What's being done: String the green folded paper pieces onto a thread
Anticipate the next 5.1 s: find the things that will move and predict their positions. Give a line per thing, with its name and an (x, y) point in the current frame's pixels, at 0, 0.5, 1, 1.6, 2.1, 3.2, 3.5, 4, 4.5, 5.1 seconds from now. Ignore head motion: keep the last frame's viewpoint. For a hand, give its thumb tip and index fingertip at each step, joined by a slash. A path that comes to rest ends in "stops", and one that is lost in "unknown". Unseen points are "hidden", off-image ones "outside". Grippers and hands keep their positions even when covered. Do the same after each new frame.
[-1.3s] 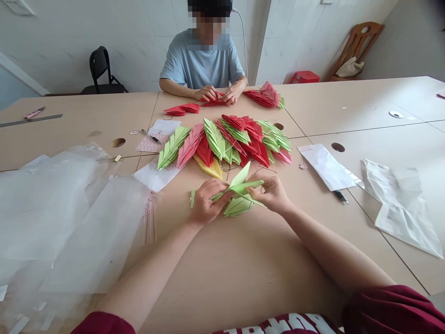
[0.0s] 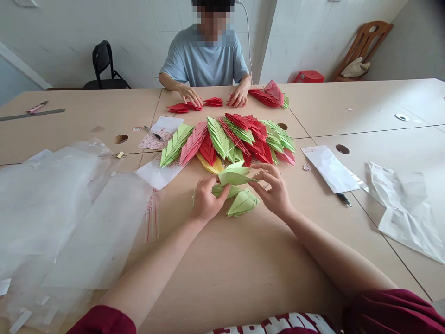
green folded paper piece: (234, 176) (237, 181) (245, 187) (244, 188) (242, 192) (239, 185) (238, 186) (240, 184) (241, 183) (234, 180)
left hand: (229, 185)/(226, 184) (238, 192)/(240, 184) (235, 187)/(233, 192) (233, 188)/(231, 198) (233, 189)/(229, 198) (236, 193)/(235, 192) (232, 190)/(230, 185) (236, 193)/(232, 197) (241, 195)/(243, 193) (223, 182)/(216, 196)
right hand: (250, 182)/(251, 184) (253, 178)/(256, 176) (243, 192)/(238, 186) (246, 190)/(240, 188) (241, 196)/(238, 194) (257, 173)/(255, 182) (251, 180)/(252, 192) (249, 185)/(249, 199) (243, 191)/(244, 202) (252, 182)/(251, 186)

